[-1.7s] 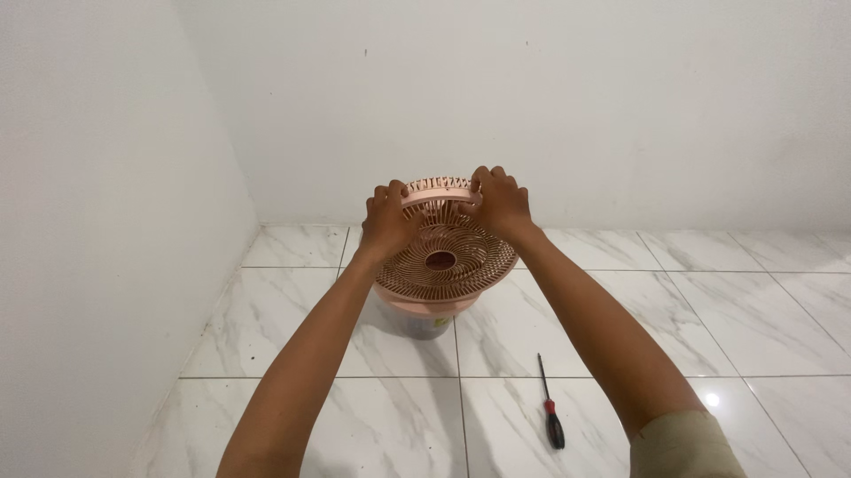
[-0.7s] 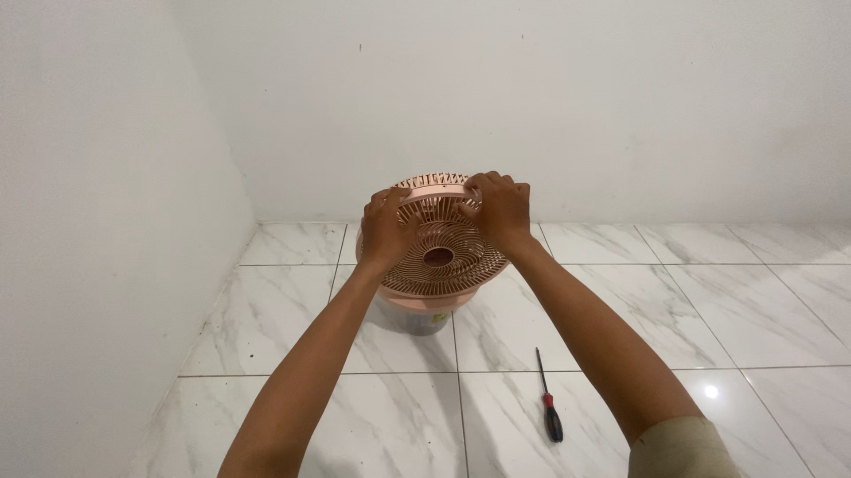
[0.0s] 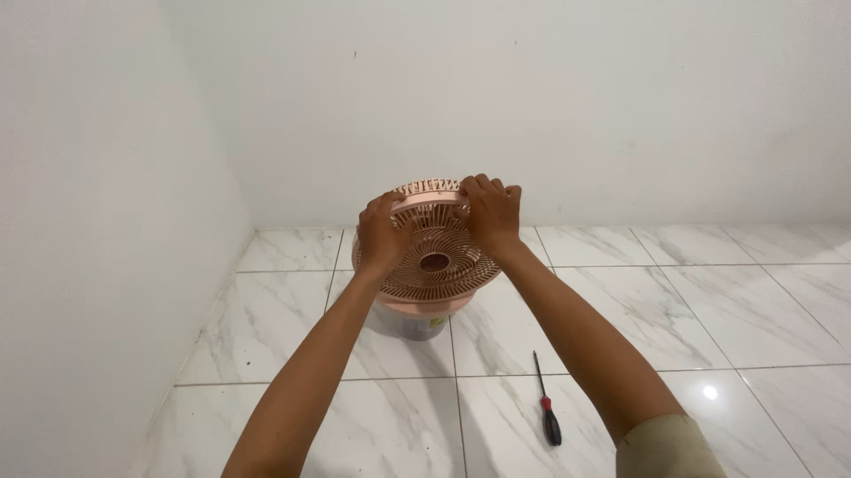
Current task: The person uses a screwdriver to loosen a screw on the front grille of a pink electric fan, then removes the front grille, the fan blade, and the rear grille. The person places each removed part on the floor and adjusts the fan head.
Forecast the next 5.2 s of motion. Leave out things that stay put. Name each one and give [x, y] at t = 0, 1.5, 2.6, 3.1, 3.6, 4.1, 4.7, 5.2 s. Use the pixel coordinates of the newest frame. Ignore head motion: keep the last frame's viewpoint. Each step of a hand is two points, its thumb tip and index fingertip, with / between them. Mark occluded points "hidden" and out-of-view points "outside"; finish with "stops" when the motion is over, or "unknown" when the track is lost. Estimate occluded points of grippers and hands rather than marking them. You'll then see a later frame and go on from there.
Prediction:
pink electric fan: [424, 267] [428, 265] [428, 265] [428, 264] [428, 265] [429, 269] [429, 265] [427, 243]
left hand: [414, 221]/[403, 198] [401, 225]/[382, 207] [399, 231]/[370, 215] [396, 233]/[369, 217] [392, 235]/[371, 223] [392, 236]/[374, 229] [390, 240]/[381, 221] [399, 244]/[387, 223]
right hand: [453, 213]/[465, 195] [458, 218]/[473, 193] [459, 218]/[474, 194] [459, 218]/[475, 193] [462, 218]/[475, 194] [460, 225]/[472, 198] [468, 218]/[475, 198] [476, 227]/[478, 197]

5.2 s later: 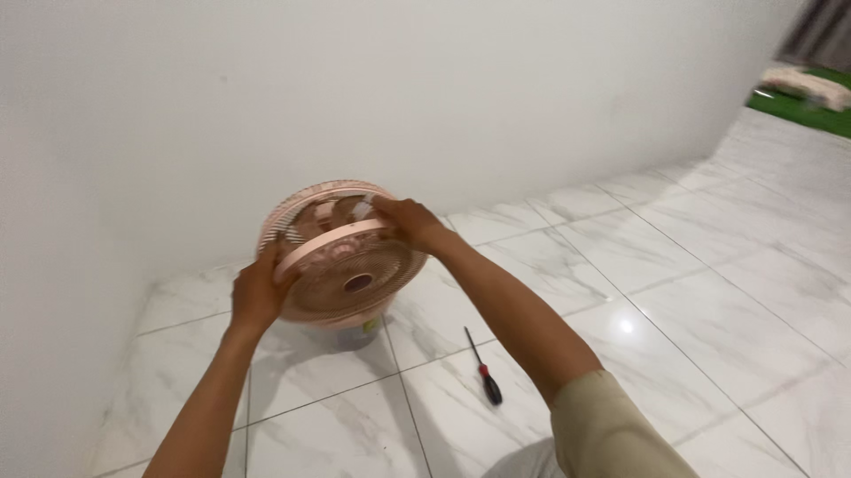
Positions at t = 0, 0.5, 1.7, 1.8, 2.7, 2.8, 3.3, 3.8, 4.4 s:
round pink front fan grille: [355, 278] [379, 291] [439, 308] [448, 308] [489, 321] [493, 326] [503, 324] [512, 329] [523, 350]
left hand: [302, 267]/[284, 249] [319, 271]/[303, 258] [340, 289]/[353, 292] [351, 289]/[364, 293] [399, 318]/[405, 327] [405, 327]/[411, 325] [426, 329]/[418, 309] [445, 340]/[443, 333] [463, 371]/[455, 361]
right hand: [378, 234]/[373, 205] [390, 242]/[401, 221] [516, 242]/[500, 266] [527, 252]/[506, 278] [571, 284]/[571, 306] [573, 288]/[566, 302] [562, 315]/[562, 306] [573, 321]/[571, 313] [586, 343]/[582, 342]

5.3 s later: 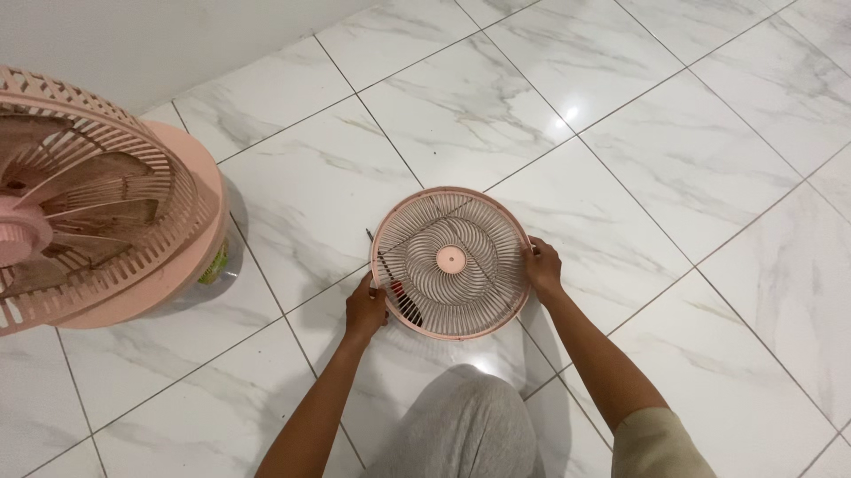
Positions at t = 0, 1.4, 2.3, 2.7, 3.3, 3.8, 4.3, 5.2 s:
round pink front fan grille: [451, 262] [458, 266] [401, 368] stops
pink electric fan: [73, 223] [73, 223] [73, 223] [73, 223] [51, 223] [60, 230] [68, 222] [77, 206]
left hand: [381, 290]/[376, 271] [362, 302]/[344, 276] outside outside outside outside outside outside
right hand: [525, 245]/[526, 239] [494, 238]/[510, 216] [178, 203]/[153, 100] [86, 167]/[38, 47] [25, 148]/[27, 66] outside outside/[10, 78] [40, 248]/outside

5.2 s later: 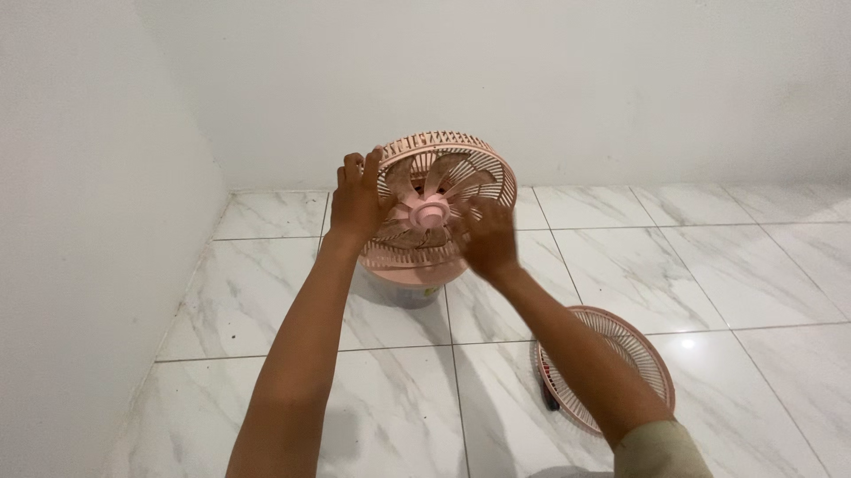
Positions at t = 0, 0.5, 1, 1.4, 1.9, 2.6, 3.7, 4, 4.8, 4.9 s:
left hand: [395, 202]/[379, 148] [384, 199]/[382, 152] [385, 199]/[383, 154] [384, 199]/[382, 154] [408, 199]/[383, 153] [407, 189]/[380, 155] [404, 198]/[383, 154] stops
right hand: [453, 223]/[458, 202] [424, 234]/[435, 212] [430, 232]/[434, 214] [432, 230]/[434, 212] [434, 231]/[433, 216] [431, 230]/[431, 215] [436, 224]/[458, 212] [436, 235]/[432, 216] [443, 215]/[449, 218] [446, 213]/[453, 219]

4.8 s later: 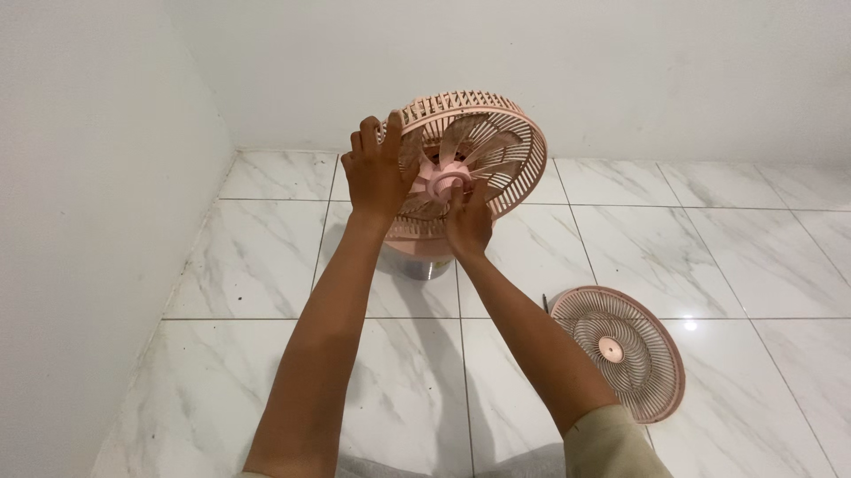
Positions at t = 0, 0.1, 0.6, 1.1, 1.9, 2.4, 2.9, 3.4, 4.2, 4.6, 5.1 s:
left hand: [415, 161]/[395, 114] [416, 160]/[396, 114] [421, 158]/[397, 114] [421, 163]/[397, 116] [421, 166]/[397, 117] [427, 166]/[400, 117] stops
right hand: [457, 182]/[464, 186] [461, 181]/[468, 187] [445, 199]/[442, 183] [457, 182]/[464, 187] [441, 189]/[460, 194] [440, 197]/[451, 179] [441, 194]/[465, 176] [452, 188]/[467, 182] [444, 187]/[470, 182] [441, 192]/[452, 176] [445, 187]/[458, 175]

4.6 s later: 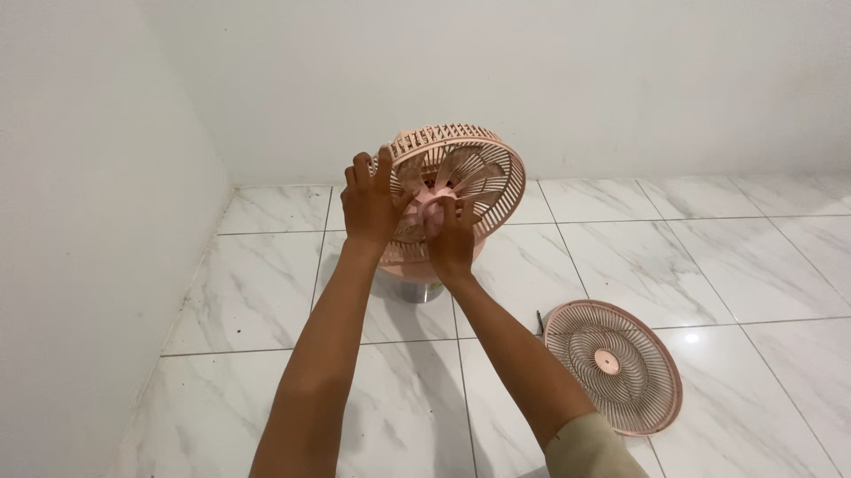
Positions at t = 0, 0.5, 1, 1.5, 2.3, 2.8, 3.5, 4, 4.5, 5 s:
small pink blade lock cap: [439, 210] [438, 209] [439, 211] [442, 214] [458, 235] [471, 274] [485, 302] [504, 305] [551, 320] [591, 343]
left hand: [415, 194]/[385, 149] [415, 196]/[383, 149] [414, 196]/[385, 150] [413, 196]/[385, 151] [426, 235]/[396, 204] [461, 286]/[456, 276] [472, 305]/[477, 288] [492, 310]/[486, 288] [546, 329]/[543, 318] [588, 345]/[577, 341]
right hand: [429, 217]/[438, 201] [433, 211]/[445, 199] [430, 219]/[453, 206] [433, 216]/[453, 214] [454, 243]/[464, 225] [481, 278]/[480, 260] [503, 309]/[499, 297] [511, 332]/[514, 304] [564, 319]/[559, 317] [599, 343]/[599, 337]

